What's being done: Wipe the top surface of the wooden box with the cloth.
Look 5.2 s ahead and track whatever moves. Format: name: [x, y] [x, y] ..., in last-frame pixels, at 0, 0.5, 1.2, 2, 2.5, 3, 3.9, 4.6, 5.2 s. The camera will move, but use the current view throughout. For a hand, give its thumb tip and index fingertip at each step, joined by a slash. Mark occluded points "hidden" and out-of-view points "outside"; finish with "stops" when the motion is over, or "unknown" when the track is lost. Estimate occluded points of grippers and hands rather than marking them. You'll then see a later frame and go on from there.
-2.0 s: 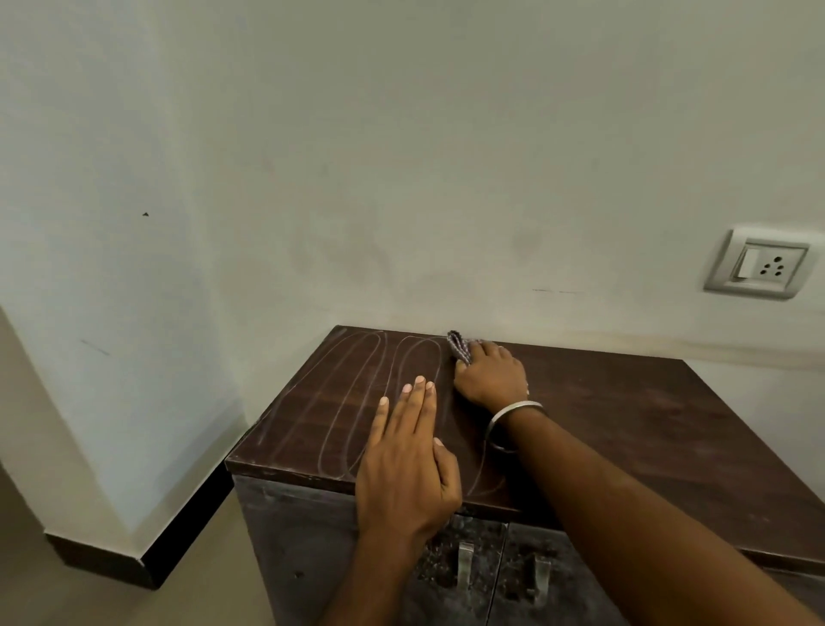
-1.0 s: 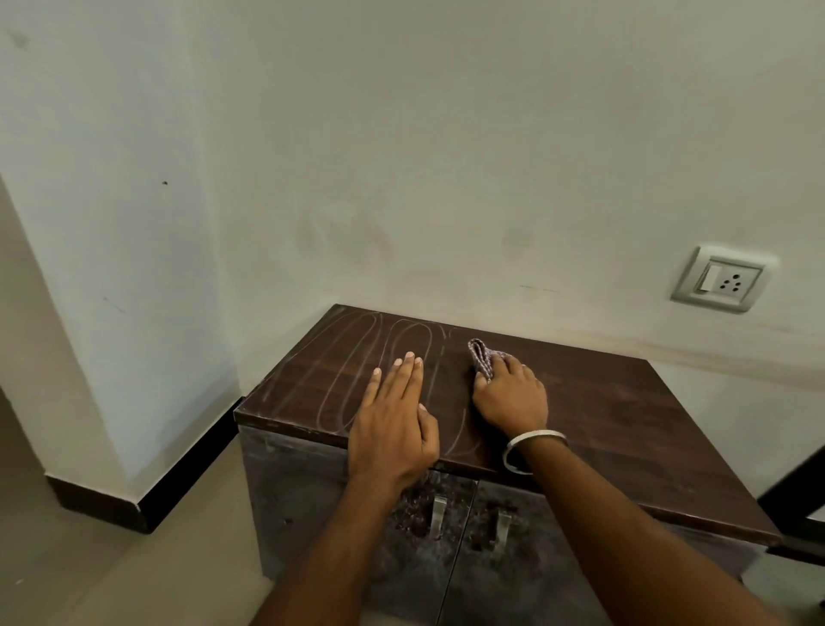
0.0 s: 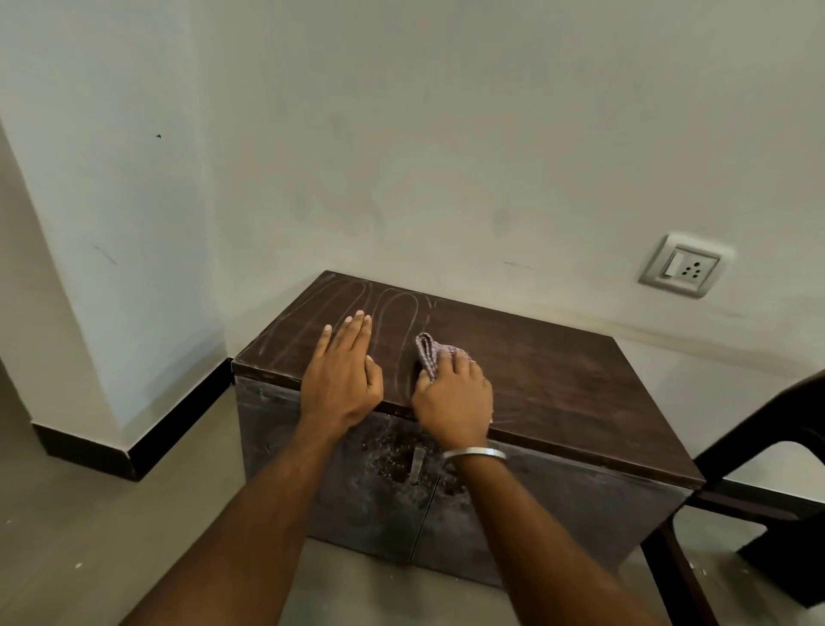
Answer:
checkered cloth: [433, 354] [529, 379] [409, 357] [418, 340] [381, 327] [376, 311] [373, 298] [383, 286] [396, 284]
left hand: [371, 359]/[365, 319] [351, 353]/[345, 314] [316, 344]/[320, 306] stops
right hand: [424, 370]/[444, 346] [522, 396]/[539, 374] [397, 375]/[424, 347] [409, 356]/[433, 334] [375, 343]/[394, 320] [368, 326]/[389, 308] [369, 310]/[382, 292] [382, 296]/[391, 283] [394, 293]/[406, 284]

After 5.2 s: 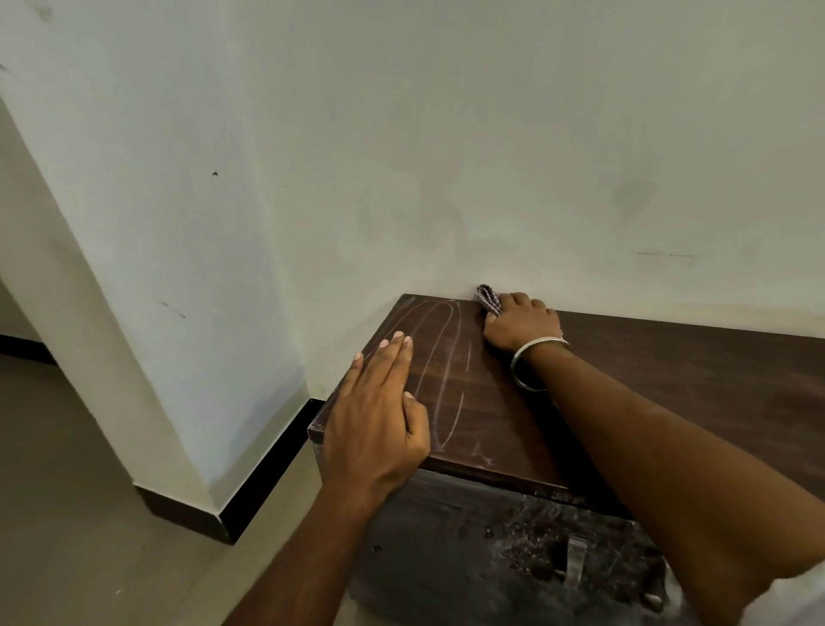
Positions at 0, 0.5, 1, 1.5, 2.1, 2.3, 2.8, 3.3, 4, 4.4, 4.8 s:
checkered cloth: [491, 301] [483, 301] [415, 328] [461, 323] [516, 344] [585, 345] [398, 405] [649, 418] [409, 424] [321, 419] [367, 351]
left hand: [412, 393]/[410, 338] [409, 394]/[407, 336] [408, 394]/[404, 338] [408, 393]/[404, 336] [407, 390]/[403, 337] [408, 389]/[403, 337] [345, 401]/[337, 353] [348, 392]/[342, 357] [337, 379]/[351, 364] [296, 375]/[339, 374] [321, 365]/[336, 357]
right hand: [491, 312]/[503, 299] [482, 313]/[493, 296] [414, 342]/[422, 314] [461, 337]/[471, 310] [518, 363]/[522, 331] [585, 364]/[594, 336] [400, 432]/[404, 379] [654, 445]/[653, 398] [414, 451]/[410, 389] [322, 438]/[312, 388] [374, 363]/[367, 334]

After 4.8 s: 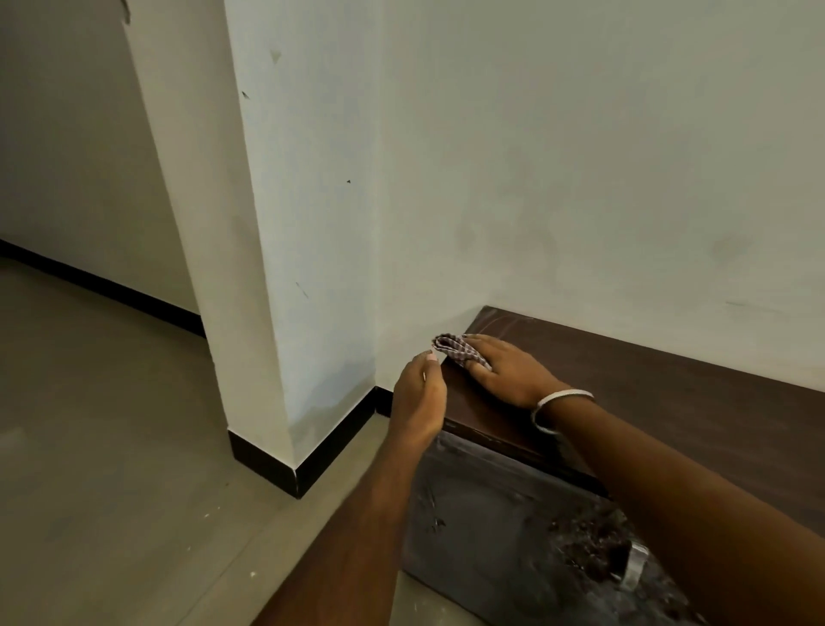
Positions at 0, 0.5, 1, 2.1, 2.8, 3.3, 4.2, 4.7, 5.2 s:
checkered cloth: [460, 350] [471, 330] [479, 314] [488, 304] [656, 348] outside [665, 467] [533, 511] [586, 568]
left hand: [427, 354]/[434, 350] [459, 353]/[450, 321] [472, 364]/[468, 332] [475, 366]/[469, 340] [476, 372]/[463, 348] [485, 380]/[469, 359] [554, 478]/[533, 426] [523, 545]/[509, 475] [553, 572]/[499, 519]
right hand: [467, 361]/[460, 336] [456, 386]/[441, 357] [481, 326]/[479, 314] [488, 314]/[489, 301] [657, 359]/[662, 340] outside [648, 500]/[663, 436] [548, 541]/[521, 490] outside/[562, 555]

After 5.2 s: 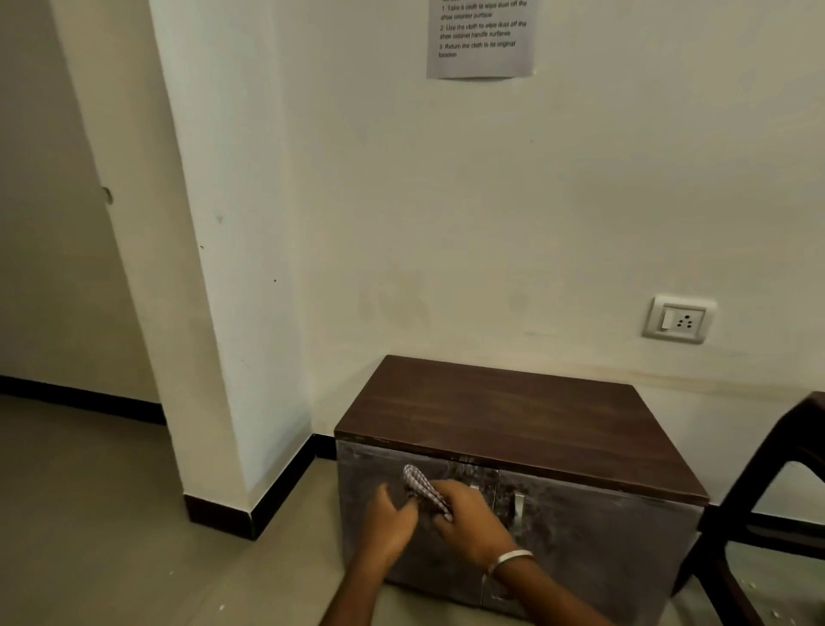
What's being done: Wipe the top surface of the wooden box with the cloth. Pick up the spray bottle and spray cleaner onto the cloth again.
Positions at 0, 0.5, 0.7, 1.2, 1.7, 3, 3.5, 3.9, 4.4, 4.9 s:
checkered cloth: [427, 490] [529, 486] [592, 478] [778, 448] outside outside [786, 302] [658, 328] [641, 338] [643, 334]
clear spray bottle with blue nozzle: hidden hidden hidden outside outside outside outside [760, 474] [774, 484] [756, 527]
left hand: [414, 500]/[390, 485] [525, 480]/[538, 484] [595, 471]/[595, 465] [769, 417]/[773, 425] outside outside [749, 269]/[801, 277] [636, 306]/[674, 313] [614, 314]/[637, 318] [613, 309]/[640, 315]
right hand: [435, 516]/[417, 488] [535, 477]/[529, 457] [602, 467]/[596, 446] outside outside outside outside [714, 349]/[709, 370] [717, 358]/[729, 389] [691, 404]/[699, 430]

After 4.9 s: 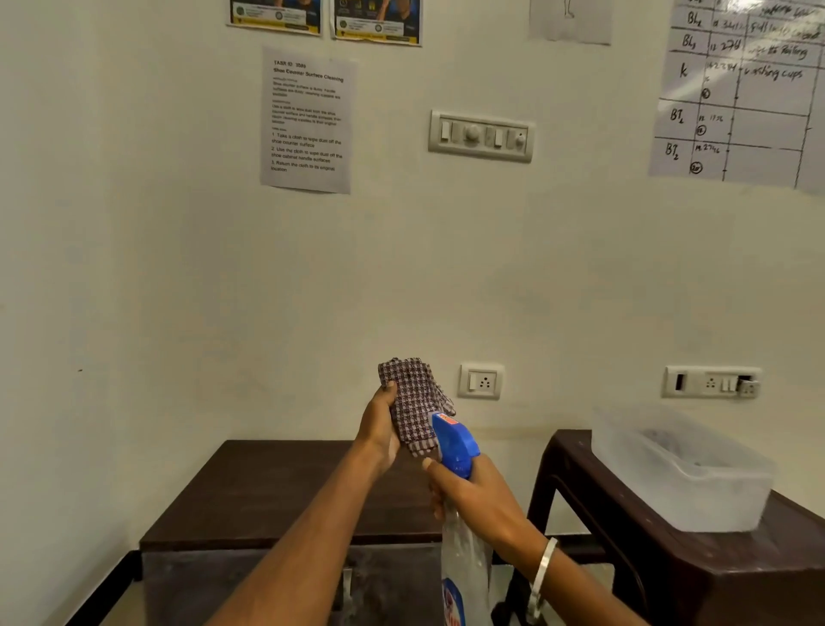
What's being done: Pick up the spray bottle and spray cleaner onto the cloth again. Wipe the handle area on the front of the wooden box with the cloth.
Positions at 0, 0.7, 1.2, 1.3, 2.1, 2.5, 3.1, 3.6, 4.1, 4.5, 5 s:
checkered cloth: [416, 404] [413, 408] [435, 407] [451, 405] [611, 382] [578, 417] [544, 434] [538, 418] [462, 414] [375, 487] [336, 610]
clear spray bottle with blue nozzle: [464, 549] [470, 567] [510, 521] [527, 498] [720, 363] [724, 407] [712, 426] [714, 428] [714, 428] hidden hidden
left hand: [393, 386]/[415, 389] [391, 393]/[412, 392] [413, 389]/[431, 388] [436, 388]/[449, 386] [608, 374]/[604, 357] [574, 408]/[573, 393] [540, 425]/[536, 410] [533, 409]/[530, 389] [457, 408]/[457, 385] [362, 472]/[367, 472] [340, 585]/[357, 598]
right hand: [423, 461]/[430, 480] [425, 488]/[433, 498] [466, 433]/[471, 443] [485, 402]/[489, 407] [710, 262]/[740, 267] [698, 323]/[732, 329] [681, 359]/[731, 362] [662, 323]/[754, 298] [464, 400]/[467, 392] [363, 479]/[374, 451] [341, 605]/[337, 587]

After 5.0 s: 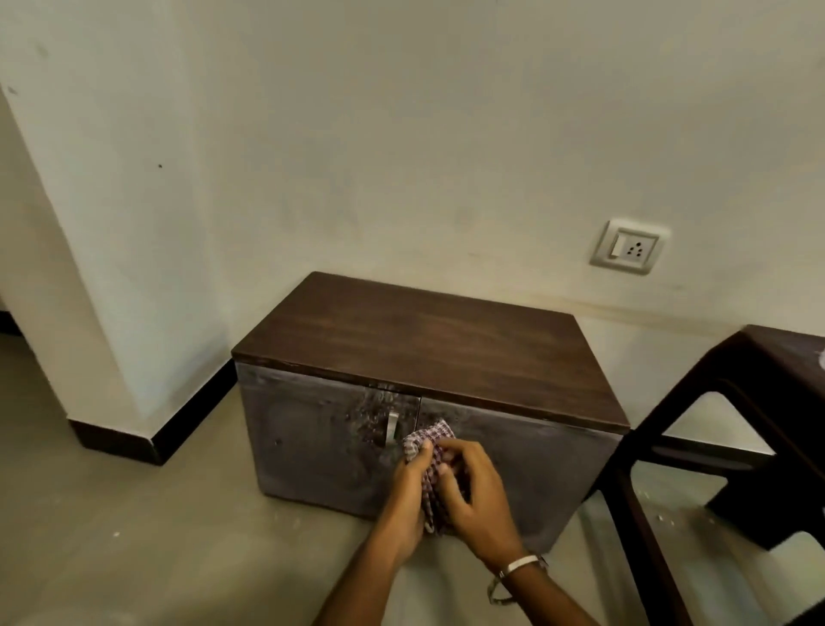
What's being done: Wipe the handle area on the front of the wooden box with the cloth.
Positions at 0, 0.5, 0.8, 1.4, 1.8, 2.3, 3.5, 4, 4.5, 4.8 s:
checkered cloth: [431, 465] [437, 461] [437, 458] [434, 458] [432, 465] [432, 474] [432, 498] [391, 454] [383, 439] [383, 445]
left hand: [435, 441]/[451, 456] [438, 437]/[441, 449] [437, 427]/[441, 442] [437, 429]/[450, 441] [426, 437]/[437, 449] [425, 444]/[435, 456] [433, 474]/[441, 481] [396, 431]/[387, 441] [391, 426]/[387, 436] [384, 425]/[385, 438]
right hand: [439, 464]/[435, 445] [445, 427]/[448, 435] [450, 420]/[449, 428] [446, 418]/[448, 428] [443, 428]/[445, 434] [436, 445]/[442, 444] [435, 464]/[445, 468] [405, 434]/[405, 425] [399, 415]/[396, 409] [397, 420]/[394, 415]

